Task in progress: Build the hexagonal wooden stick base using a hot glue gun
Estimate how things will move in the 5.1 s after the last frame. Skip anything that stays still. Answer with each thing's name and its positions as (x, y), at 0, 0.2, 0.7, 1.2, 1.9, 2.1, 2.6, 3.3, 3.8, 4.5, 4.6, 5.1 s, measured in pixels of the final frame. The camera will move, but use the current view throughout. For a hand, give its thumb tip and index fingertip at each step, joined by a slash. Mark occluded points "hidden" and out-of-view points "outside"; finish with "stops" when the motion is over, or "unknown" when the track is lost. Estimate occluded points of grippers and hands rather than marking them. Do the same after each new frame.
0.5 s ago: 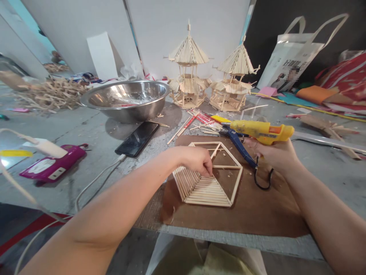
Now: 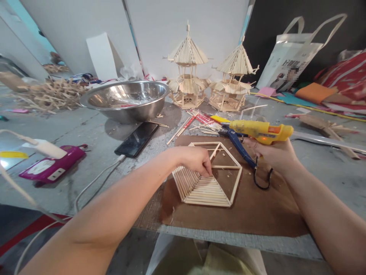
hexagonal wooden stick base: (206, 173) (206, 173) (206, 173) (206, 173) (205, 171) (207, 171) (209, 171) (202, 168) (196, 170) (192, 178) (191, 179) (182, 174)
yellow hot glue gun: (262, 131) (263, 131) (262, 132) (266, 129) (250, 138) (248, 140) (250, 139) (248, 141) (236, 153) (232, 154) (231, 154) (256, 134)
left hand: (208, 178)/(212, 178) (208, 178)/(212, 177) (208, 178)/(211, 177) (207, 165)/(206, 167) (180, 157)/(175, 160) (180, 156)/(178, 156) (175, 150)/(174, 145) (179, 137)/(177, 135) (185, 135)/(181, 133) (182, 148)/(176, 152) (182, 151)/(177, 151) (179, 147)/(172, 148)
right hand: (245, 140)/(253, 141) (244, 140)/(254, 141) (244, 140)/(252, 141) (248, 138)/(253, 140) (240, 145)/(237, 143) (237, 146)/(234, 142) (238, 146)/(236, 141) (241, 147)/(234, 146) (235, 163)/(227, 163) (227, 163)/(223, 164) (226, 162)/(222, 163) (250, 137)/(245, 139)

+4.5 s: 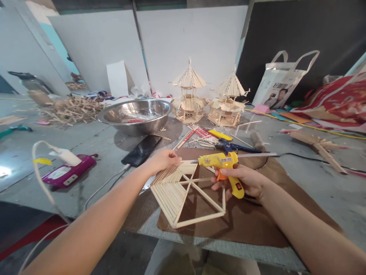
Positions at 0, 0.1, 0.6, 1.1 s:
hexagonal wooden stick base: (189, 187) (189, 187) (181, 184) (197, 171)
yellow hot glue gun: (224, 166) (224, 166) (246, 149) (247, 148)
left hand: (182, 159)/(177, 163) (182, 162)/(178, 162) (180, 158)/(173, 160) (189, 152)/(184, 155)
right hand: (220, 173)/(217, 174) (219, 173)/(216, 174) (241, 151)/(237, 152) (242, 150)/(239, 151)

